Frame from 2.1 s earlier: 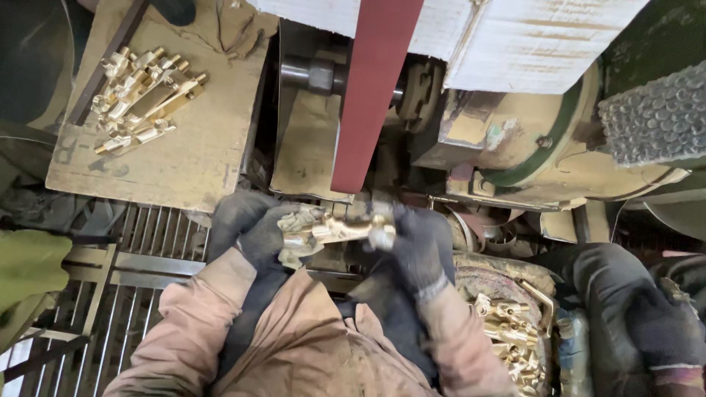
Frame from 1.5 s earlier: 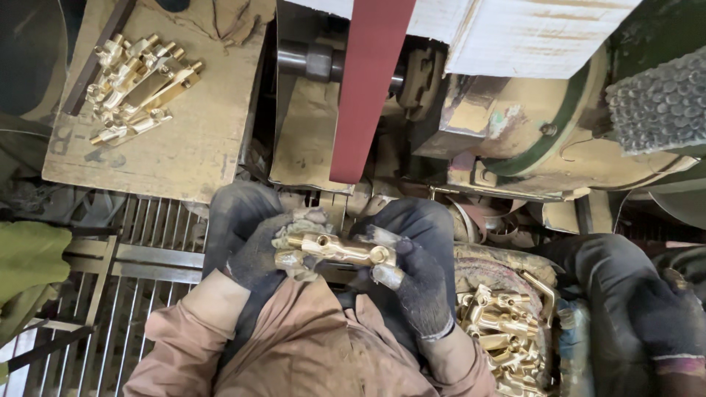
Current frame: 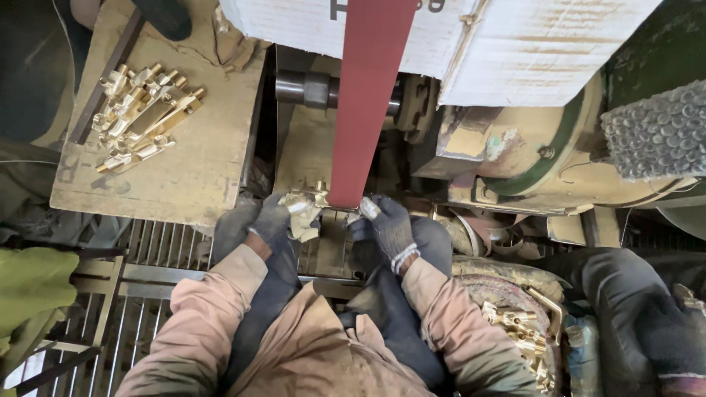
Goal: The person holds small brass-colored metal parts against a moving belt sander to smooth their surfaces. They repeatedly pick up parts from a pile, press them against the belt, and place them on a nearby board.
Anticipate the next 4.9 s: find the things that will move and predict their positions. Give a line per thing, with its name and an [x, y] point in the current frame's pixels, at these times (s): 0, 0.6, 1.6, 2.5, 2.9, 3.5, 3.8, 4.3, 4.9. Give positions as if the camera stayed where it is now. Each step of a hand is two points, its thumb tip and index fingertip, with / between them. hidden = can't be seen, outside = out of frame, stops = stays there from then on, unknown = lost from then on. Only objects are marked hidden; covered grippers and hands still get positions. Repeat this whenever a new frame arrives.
brass valve body: [333, 205] [325, 200] [330, 212] [367, 299] [355, 331] [355, 285] [348, 235] [344, 214] [357, 208]
crumpled yellowish rag: [303, 217] [300, 217] [295, 230] [321, 323] [312, 298] [300, 281] [298, 239] [303, 220] [314, 221]
left hand: [312, 192]/[318, 189] [309, 191]/[313, 186] [304, 196]/[319, 206] [337, 350]/[346, 305] [322, 312]/[336, 286] [317, 297]/[317, 251] [309, 248]/[311, 217] [320, 217]/[318, 192] [326, 206]/[327, 190]
right hand: [363, 199]/[357, 203] [359, 199]/[358, 209] [354, 222]/[349, 214] [386, 278]/[369, 272] [350, 310]/[337, 319] [372, 315]/[374, 275] [368, 251]/[371, 224] [366, 215]/[363, 203] [374, 192]/[367, 192]

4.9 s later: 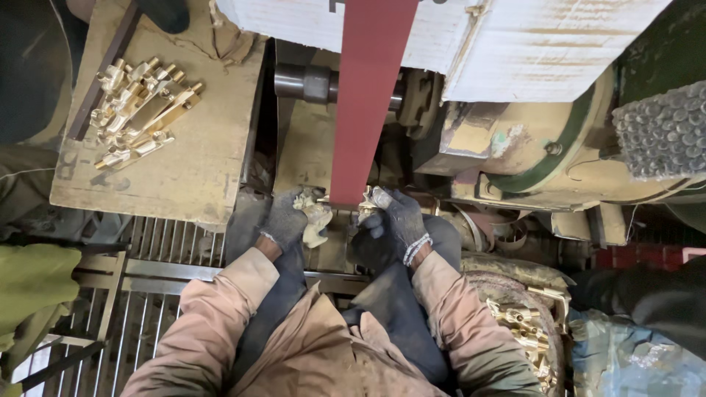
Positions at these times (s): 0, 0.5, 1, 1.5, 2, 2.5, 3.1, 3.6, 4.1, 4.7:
brass valve body: [359, 205] [351, 206] [352, 208] [360, 203] [353, 247] [359, 281] [352, 209] [360, 206] [364, 253] [368, 232]
crumpled yellowish rag: [314, 218] [309, 217] [308, 216] [311, 216] [300, 254] [296, 296] [309, 221] [317, 223] [311, 256] [318, 242]
left hand: [327, 204]/[327, 187] [318, 207]/[324, 186] [322, 211]/[324, 189] [322, 204]/[324, 187] [312, 254]/[314, 232] [287, 272]/[314, 265] [323, 215]/[323, 190] [331, 206]/[331, 193] [321, 255]/[328, 233] [328, 233]/[337, 223]
right hand: [376, 190]/[369, 189] [373, 204]/[369, 192] [373, 212]/[371, 194] [368, 198]/[370, 199] [377, 247]/[373, 229] [379, 289]/[376, 257] [376, 204]/[371, 194] [380, 193]/[370, 195] [392, 263]/[387, 246] [391, 247]/[390, 224]

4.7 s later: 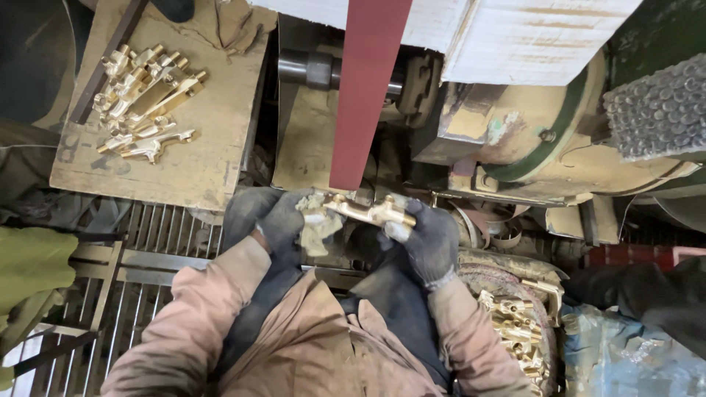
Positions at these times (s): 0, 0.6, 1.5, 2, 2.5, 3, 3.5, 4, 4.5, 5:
brass valve body: [366, 213] [363, 197] [371, 268] [375, 251] [368, 200] [364, 199] [392, 271] [517, 333] [539, 363] [511, 343]
crumpled yellowish rag: [317, 223] [323, 213] [326, 255] [329, 240] [337, 216] [336, 218] [346, 258] [331, 253] [234, 238] [248, 224]
left hand: [327, 214]/[336, 205] [332, 196]/[338, 187] [334, 235]/[351, 225] [342, 234]/[352, 217] [347, 189]/[357, 177] [346, 188]/[359, 185] [345, 229]/[363, 234] [331, 248]/[343, 234] [247, 231]/[230, 213] [267, 225]/[239, 198]
right hand: [388, 226]/[388, 205] [386, 201]/[383, 189] [381, 313]/[386, 261] [382, 279]/[389, 230] [380, 207]/[383, 198] [374, 199]/[390, 191] [408, 301]/[421, 261] [525, 350]/[537, 332] [547, 372]/[560, 360] [521, 354]/[528, 338]

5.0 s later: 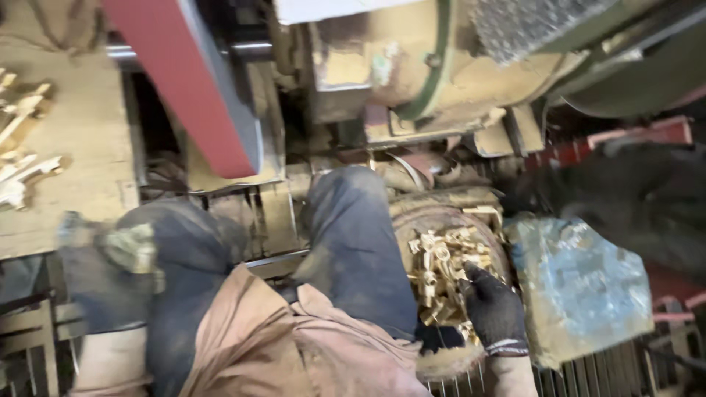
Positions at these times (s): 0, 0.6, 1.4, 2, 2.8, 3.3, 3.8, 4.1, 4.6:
brass valve body: [24, 179] [24, 179] [15, 170] [54, 215] [279, 255] [290, 241] [313, 233] [309, 236] [287, 247]
crumpled yellowish rag: [132, 249] [73, 256] [27, 262] outside [197, 293] [220, 259] [60, 292] [152, 286] [190, 272]
left hand: [157, 244]/[110, 225] [89, 248]/[65, 226] outside [25, 253]/outside [214, 304]/[220, 277] [226, 276]/[229, 241] [25, 331]/[14, 294] [166, 296]/[136, 261] [215, 278]/[207, 266]
right hand: [464, 283]/[468, 266] [293, 236]/[284, 216] [283, 228]/[277, 210] [292, 236]/[294, 219] [260, 260]/[246, 239] [284, 247]/[275, 224] [319, 227]/[307, 210] [313, 233]/[304, 209] [285, 248]/[275, 223]

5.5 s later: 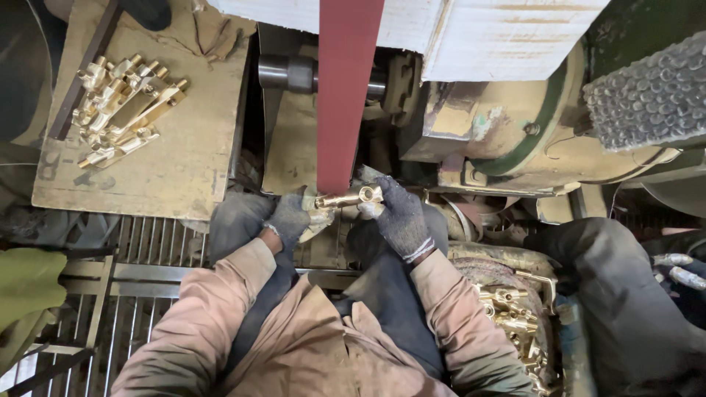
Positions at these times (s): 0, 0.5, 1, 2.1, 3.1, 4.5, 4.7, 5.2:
brass valve body: [346, 200] [342, 194] [335, 196] [331, 214] [323, 234] [314, 191] stops
crumpled yellowish rag: [316, 218] [319, 219] [324, 220] [301, 240] [277, 236] [283, 204] stops
left hand: [336, 207]/[333, 181] [335, 210]/[337, 200] [337, 219]/[347, 208] [319, 239]/[326, 227] [291, 246]/[299, 220] [298, 188]/[304, 177] [299, 182]/[306, 176] [292, 188]/[304, 173]
right hand: [362, 206]/[372, 183] [352, 189]/[367, 160] [345, 164]/[346, 146] [357, 187]/[355, 185] [366, 253]/[366, 231] [353, 196]/[346, 186] [351, 189]/[345, 192] [350, 203]/[350, 185]

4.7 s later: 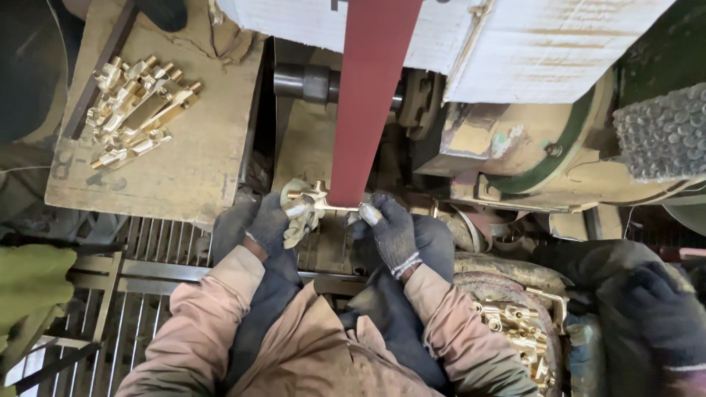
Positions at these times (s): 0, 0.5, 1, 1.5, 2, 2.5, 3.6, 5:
brass valve body: [329, 203] [328, 206] [321, 199] [329, 248] [330, 216] [330, 209] [356, 294] [352, 211]
crumpled yellowish rag: [298, 214] [295, 217] [296, 217] [287, 262] [292, 232] [294, 225] [297, 295] [310, 222]
left hand: [311, 196]/[319, 190] [304, 203]/[316, 187] [311, 179]/[322, 184] [292, 262]/[307, 242] [304, 223]/[311, 209] [303, 203]/[313, 197] [313, 284]/[320, 277] [324, 212]/[319, 215]
right hand: [363, 204]/[358, 207] [362, 219]/[362, 200] [354, 210]/[352, 212] [370, 264]/[369, 238] [365, 229]/[362, 207] [361, 212]/[355, 208] [379, 329]/[377, 279] [368, 214]/[369, 199]

